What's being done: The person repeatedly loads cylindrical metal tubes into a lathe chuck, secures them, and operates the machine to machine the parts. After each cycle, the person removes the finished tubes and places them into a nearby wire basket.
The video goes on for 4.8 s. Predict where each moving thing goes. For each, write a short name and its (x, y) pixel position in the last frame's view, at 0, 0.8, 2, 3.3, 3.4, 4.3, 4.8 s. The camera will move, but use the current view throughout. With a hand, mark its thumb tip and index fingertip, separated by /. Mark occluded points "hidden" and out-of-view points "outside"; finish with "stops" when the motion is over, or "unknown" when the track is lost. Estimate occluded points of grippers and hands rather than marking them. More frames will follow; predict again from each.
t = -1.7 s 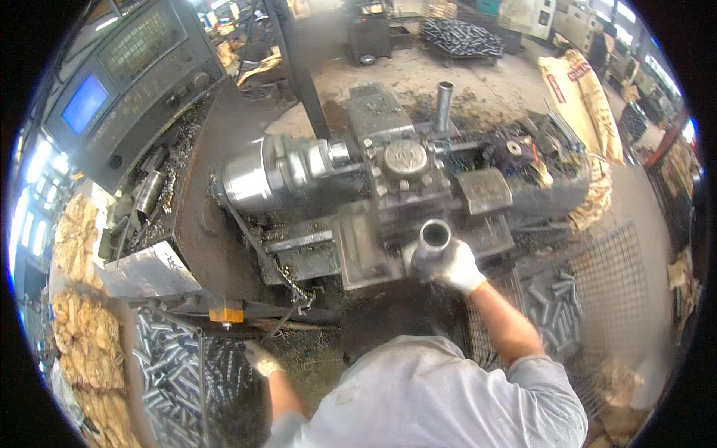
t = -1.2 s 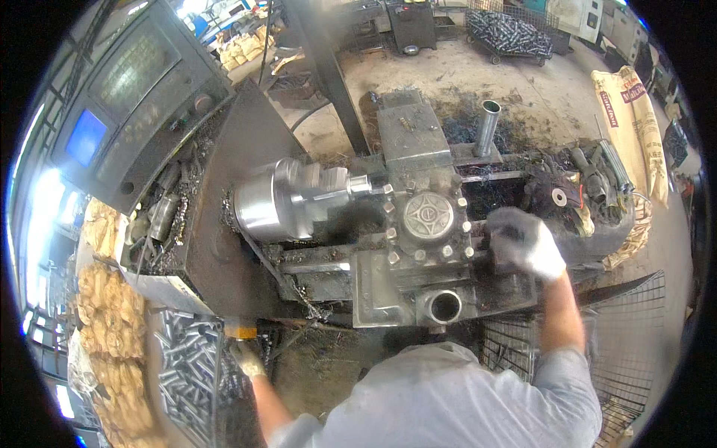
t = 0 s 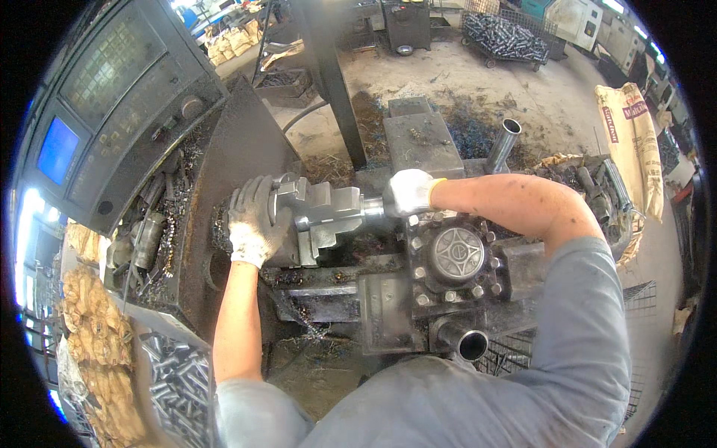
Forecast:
shiny steel tube: (462, 340) (462, 340) (462, 340) (313, 322) (319, 311) (383, 205) (367, 211)
shiny steel tube: (374, 207) (377, 206) (381, 320) hidden hidden hidden hidden
steel split-sleeve half: hidden hidden hidden (340, 310) (327, 292) hidden hidden
left hand: (280, 211)/(268, 176) (282, 206)/(267, 175) (373, 315)/(378, 310) (287, 296)/(317, 286) (287, 294)/(318, 265) (234, 371)/(243, 366) (235, 367)/(234, 371)
right hand: (390, 211)/(396, 206) (419, 140)/(433, 140) (381, 356)/(383, 346) (345, 328)/(355, 305) (314, 323)/(334, 289) (390, 225)/(400, 206) (405, 199)/(398, 167)

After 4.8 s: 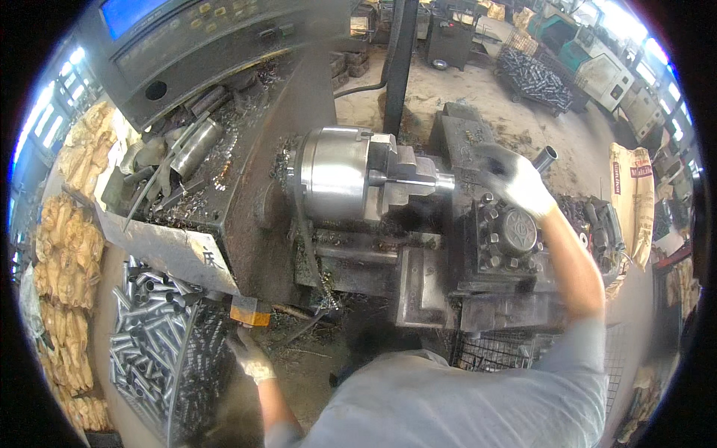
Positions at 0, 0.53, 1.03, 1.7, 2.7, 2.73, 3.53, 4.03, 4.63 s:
shiny steel tube: hidden hidden hidden hidden (150, 349) (150, 348) (176, 425) outside outside
left hand: (238, 330)/(233, 334) (287, 66)/(257, 30) (315, 418)/(310, 413) outside outside (204, 442)/(206, 442) (189, 428)/(188, 428) outside outside
right hand: (485, 176)/(481, 150) (448, 327)/(443, 311) (371, 368)/(363, 362) outside/(303, 445) (151, 349)/(158, 343) (152, 348)/(159, 343) (131, 328)/(134, 325) (139, 438)/(131, 434) unknown

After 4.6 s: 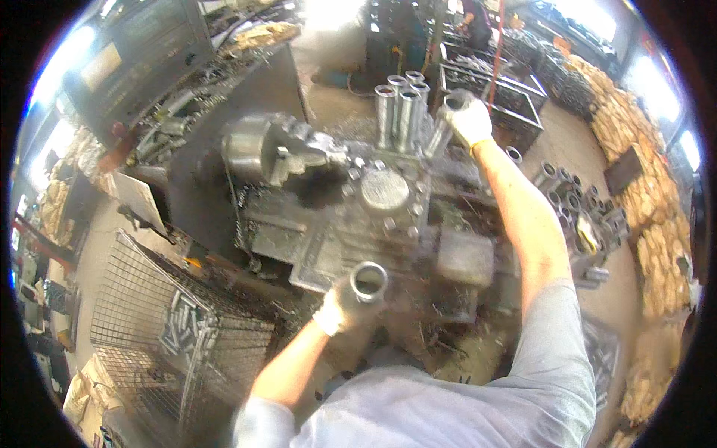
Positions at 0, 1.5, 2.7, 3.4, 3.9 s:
shiny steel tube: (365, 286) (374, 283) (374, 283) (267, 278) (290, 241)
shiny steel tube: (335, 157) (356, 153) (381, 317) (346, 268) (346, 268)
steel split-sleeve half: hidden hidden (324, 264) (315, 263) (284, 230)
steel split-sleeve half: hidden hidden (304, 278) (259, 279) hidden
left hand: (383, 303)/(378, 283) (277, 150)/(266, 125) (319, 288)/(316, 264) (243, 246)/(277, 256) (262, 227)/(294, 221)
right hand: (442, 112)/(452, 99) (390, 168)/(396, 158) (380, 336)/(397, 300) (321, 287)/(333, 274) (267, 259)/(298, 241)

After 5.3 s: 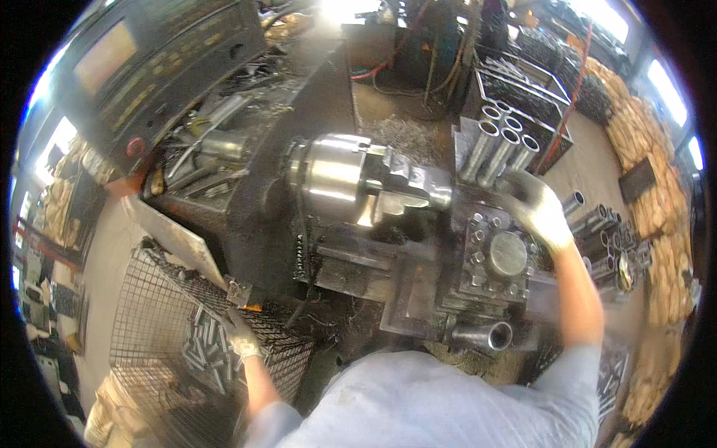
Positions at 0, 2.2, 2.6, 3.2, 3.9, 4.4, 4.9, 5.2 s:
shiny steel tube: (482, 336) outside hidden hidden hidden hidden hidden hidden
left hand: (228, 309)/(221, 308) outside outside unknown
right hand: (508, 203)/(508, 180) outside outside outside unknown

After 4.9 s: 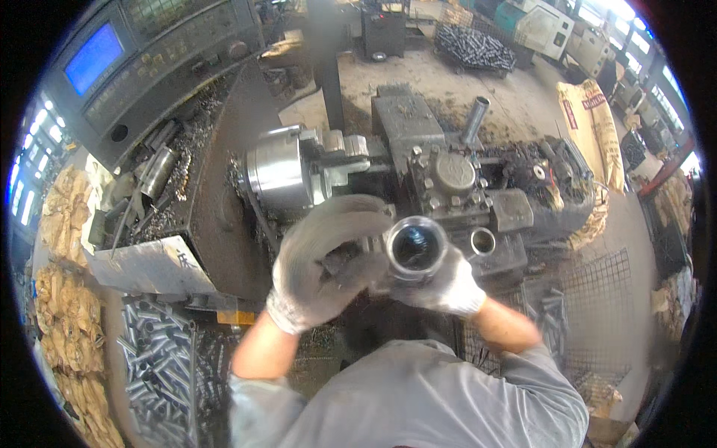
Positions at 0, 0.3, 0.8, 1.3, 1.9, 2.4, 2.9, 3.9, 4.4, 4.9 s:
shiny steel tube: (416, 251) (396, 288) (416, 279) (433, 296) hidden hidden hidden hidden hidden hidden
shiny steel tube: (481, 243) (481, 243) (481, 243) (481, 243) (417, 292) (362, 244) (393, 147) (377, 153) (377, 153) hidden
steel split-sleeve half: hidden hidden hidden (388, 261) (388, 261) (366, 236) hidden hidden hidden hidden
steel split-sleeve half: hidden hidden hidden (369, 289) (380, 307) hidden hidden hidden hidden hidden
left hand: (381, 262)/(376, 218) (377, 261)/(397, 252) (396, 264)/(392, 241) (357, 267)/(371, 265) (365, 270)/(389, 279) (330, 230)/(352, 221) (302, 300)/(306, 296) (231, 324)/(215, 326) (229, 95)/(199, 65) outside
right hand: (395, 293)/(406, 227) (385, 319)/(394, 266) (407, 317)/(408, 277) (454, 329)/(460, 312) (419, 288)/(411, 264) (359, 261)/(371, 239) (419, 150)/(412, 135) (446, 158)/(436, 141) (426, 300)/(413, 284) (360, 385)/(349, 380)

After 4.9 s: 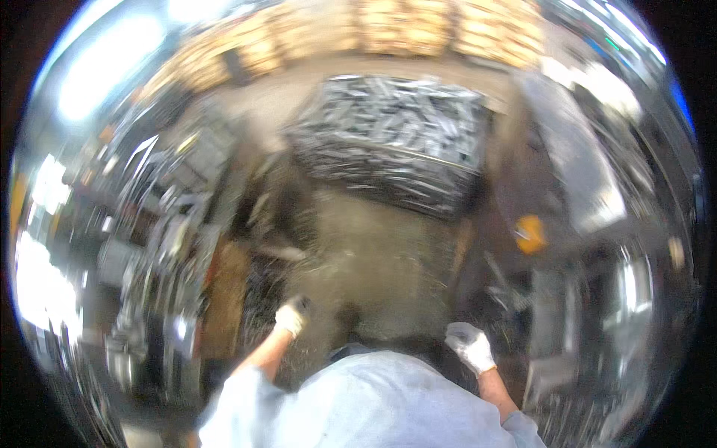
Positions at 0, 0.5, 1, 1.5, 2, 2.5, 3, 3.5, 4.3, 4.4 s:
shiny steel tube: hidden (126, 302) (126, 302) (126, 302) (130, 304) (133, 306) (125, 285) (147, 339) (137, 289) (137, 289)
left hand: (312, 308)/(309, 302) (228, 408)/(234, 408) outside (283, 395)/(290, 399) (315, 401)/(317, 402) (316, 390)/(320, 393) (276, 396)/(283, 398) (169, 333)/(177, 331) (173, 369)/(182, 353) (173, 370)/(182, 354)
right hand: (446, 340)/(449, 329) (277, 287)/(275, 280) (154, 254)/(150, 256) (135, 303)/(140, 303) (113, 313)/(112, 315) (148, 306)/(146, 301) (138, 268)/(133, 263) (189, 339)/(181, 316) (193, 278)/(189, 273) (180, 265)/(177, 262)

